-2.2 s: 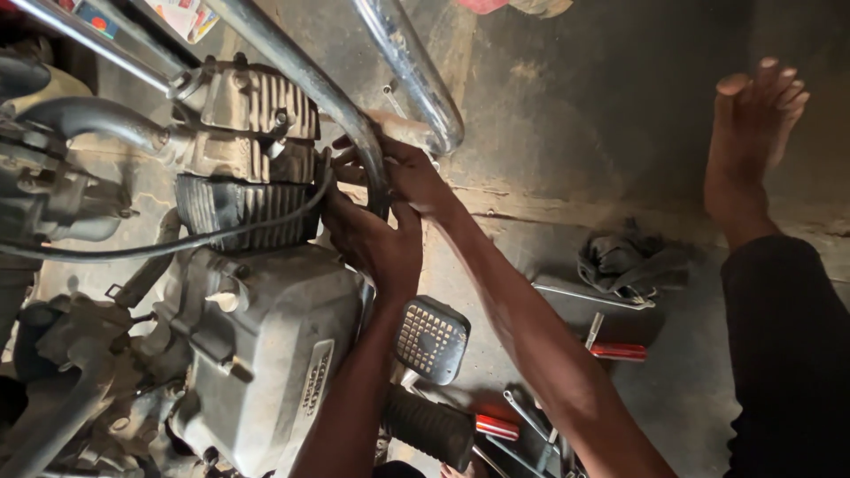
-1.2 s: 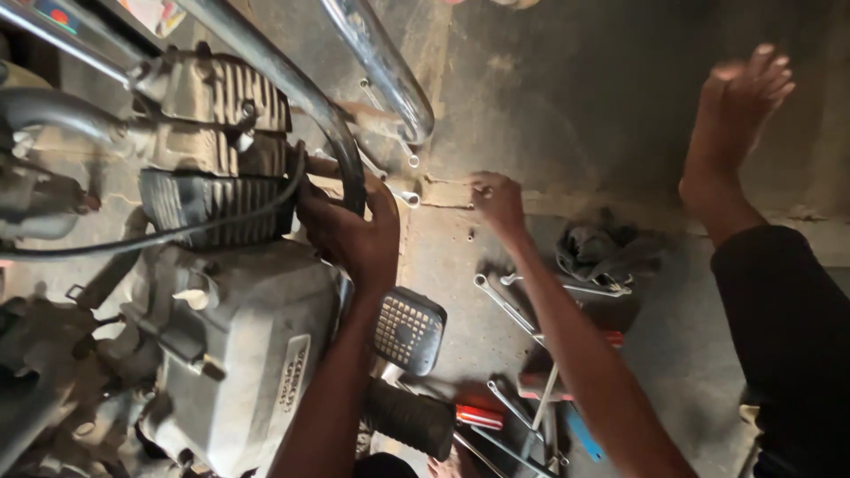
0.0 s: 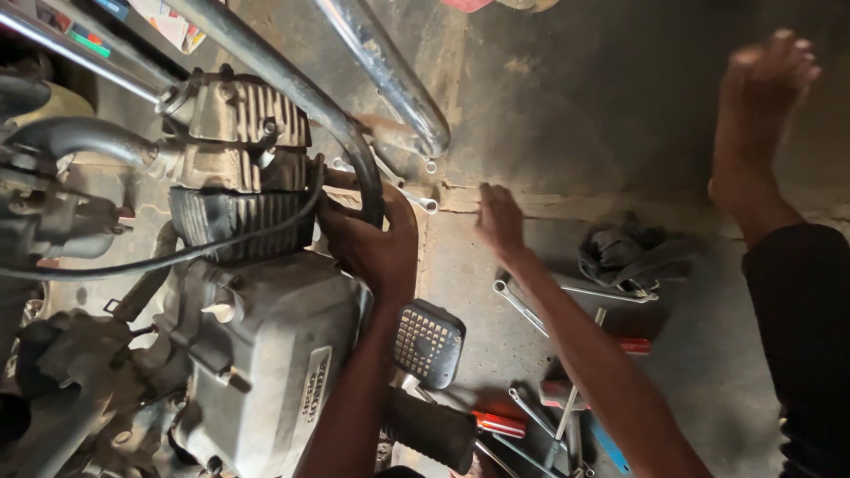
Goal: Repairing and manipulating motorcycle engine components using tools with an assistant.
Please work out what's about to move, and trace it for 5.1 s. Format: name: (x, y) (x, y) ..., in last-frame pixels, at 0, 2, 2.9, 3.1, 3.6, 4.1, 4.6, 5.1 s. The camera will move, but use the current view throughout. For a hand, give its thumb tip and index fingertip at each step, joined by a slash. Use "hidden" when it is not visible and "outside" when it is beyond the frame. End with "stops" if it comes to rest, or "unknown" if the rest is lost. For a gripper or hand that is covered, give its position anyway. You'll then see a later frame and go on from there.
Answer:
small metal nut: (489, 244) (489, 244) (496, 260) (442, 224) hidden hidden hidden hidden
left hand: (385, 189)/(320, 189) (394, 200)/(341, 187) (395, 205)/(320, 194) (391, 205)/(320, 198) (388, 216)/(327, 208) (387, 213)/(333, 212) (383, 203)/(314, 210) (382, 203)/(318, 208)
right hand: (478, 208)/(475, 192) (804, 54)/(805, 78) (486, 259)/(490, 255) (443, 225)/(441, 219) (358, 192)/(340, 183) (366, 204)/(340, 196) (363, 200)/(325, 194) (359, 209)/(319, 205)

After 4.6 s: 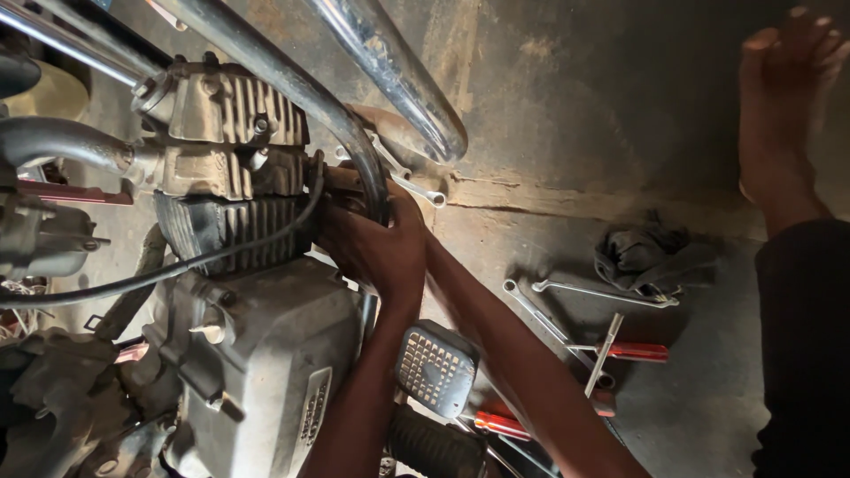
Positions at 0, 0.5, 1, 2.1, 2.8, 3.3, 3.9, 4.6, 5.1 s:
left hand: (395, 189)/(327, 197) (395, 189)/(331, 194) (390, 192)/(318, 198) (387, 194)/(312, 198) (388, 194)/(319, 209) (390, 192)/(323, 205) (390, 195)/(337, 201) (391, 199)/(354, 202) (385, 193)/(328, 191)
right hand: (376, 186)/(338, 180) (372, 195)/(332, 192) (772, 90)/(791, 49) (759, 57)/(795, 35) (772, 59)/(805, 33) (789, 68)/(806, 48) (742, 112)/(779, 74) (755, 122)/(784, 68) (782, 114)/(797, 50)

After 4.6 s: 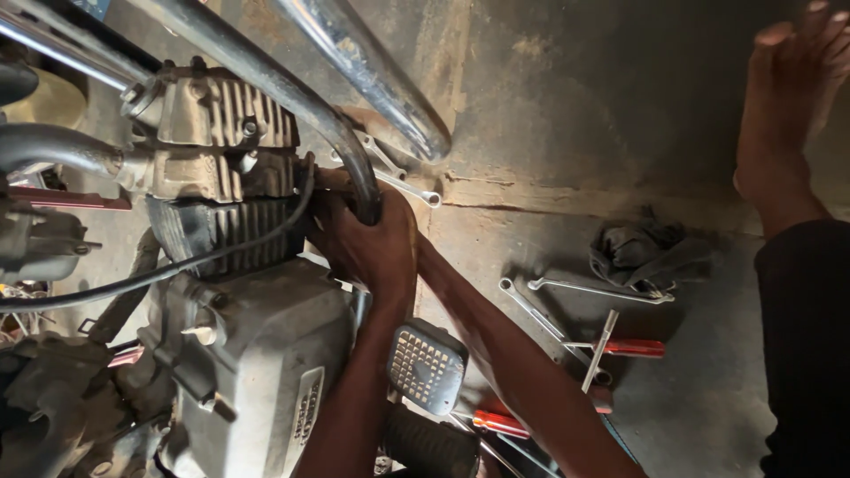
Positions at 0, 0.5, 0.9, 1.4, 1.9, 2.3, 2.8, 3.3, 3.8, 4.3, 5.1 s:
T-handle socket wrench: (497, 457) (497, 457) (497, 457) (497, 457) (497, 457) (497, 457) (497, 457) (490, 452) (490, 450) (511, 374) (486, 220)
red-handled screwdriver: (483, 418) (483, 418) (483, 418) (483, 418) (483, 418) (473, 420) (499, 365) stops
T-handle wrench with flat-tipped crossbar: (590, 376) (590, 376) (590, 376) (590, 376) (590, 376) (590, 376) (590, 376) (590, 376) (590, 376) (572, 348) (562, 335)
left hand: (391, 189)/(354, 192) (386, 183)/(327, 181) (383, 184)/(336, 177) (386, 181)/(326, 177) (384, 170)/(322, 160) (385, 173)/(317, 152) (387, 170)/(315, 155) (386, 177)/(315, 164) (388, 179)/(324, 156) (385, 171)/(322, 157) (375, 172)/(305, 165)
right hand: (753, 115)/(783, 61) (781, 107)/(796, 43) (744, 84)/(779, 43) (779, 43)/(799, 11) (759, 86)/(798, 29) (761, 83)/(803, 24) (749, 102)/(781, 32) (751, 107)/(773, 36) (749, 115)/(770, 46) (750, 120)/(776, 43) (525, 256)/(512, 255)

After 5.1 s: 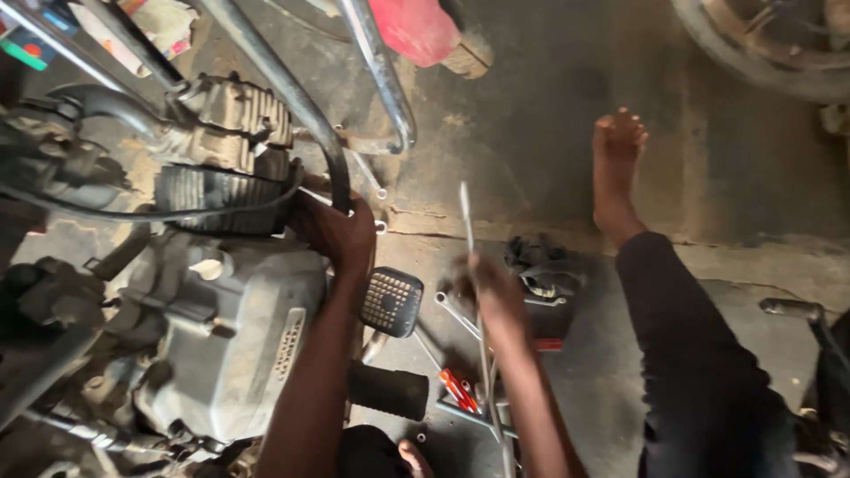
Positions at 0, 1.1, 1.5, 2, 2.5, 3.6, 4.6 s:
T-handle socket wrench: (432, 259) (388, 232) (392, 255) (381, 247) (390, 247) stops
right hand: (467, 267)/(457, 270) (353, 223)/(344, 200) (352, 235)/(347, 230) (361, 226)/(364, 205) (413, 246)/(407, 249) (426, 242)/(425, 237) (426, 243)/(422, 246)

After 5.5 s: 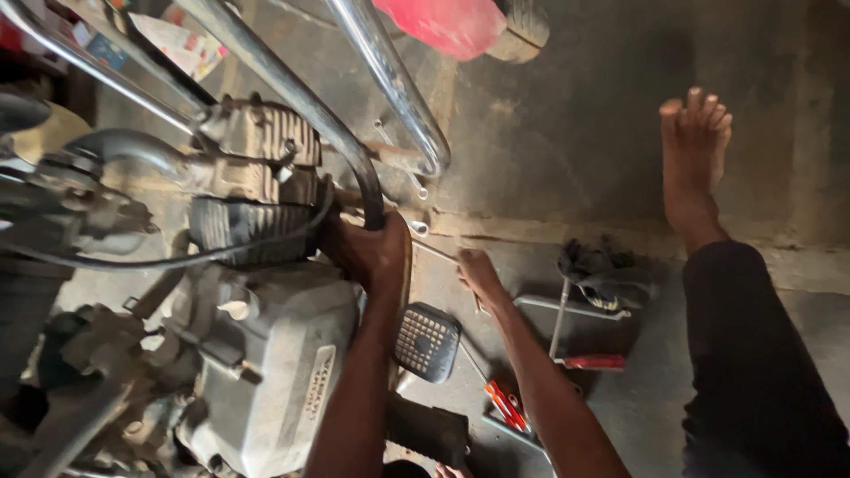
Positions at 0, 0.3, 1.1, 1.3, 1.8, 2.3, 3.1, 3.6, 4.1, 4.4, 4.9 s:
left hand: (382, 210)/(327, 193) (384, 212)/(332, 187) (388, 212)/(332, 197) (386, 213)/(333, 196) (386, 211)/(331, 202) (381, 213)/(335, 197) (379, 211)/(342, 205) stops
right hand: (454, 254)/(452, 270) (466, 242)/(462, 249) (460, 244)/(461, 255) (459, 249)/(457, 265) (472, 250)/(469, 247) (471, 252)/(479, 247) (475, 241)/(472, 242) (476, 255)/(479, 246) (463, 255)/(468, 254) (465, 246)/(466, 253) (484, 253)/(491, 246)

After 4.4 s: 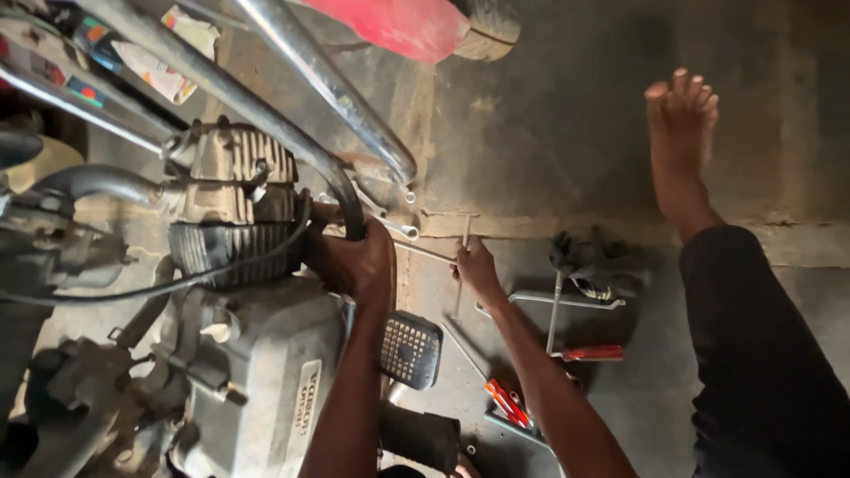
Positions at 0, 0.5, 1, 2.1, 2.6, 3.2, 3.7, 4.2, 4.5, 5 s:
T-handle socket wrench: (428, 252) (435, 243) (437, 238) (429, 241) (444, 237) (445, 236) (443, 235) (427, 248) (432, 237) (435, 238)
right hand: (455, 245)/(457, 251) (473, 252)/(481, 244) (474, 248)/(484, 235) (461, 235)/(462, 229) (484, 227)/(480, 222) (485, 226)/(477, 222) (485, 226)/(480, 220) (466, 237)/(463, 229) (467, 234)/(459, 237) (473, 236)/(476, 231)

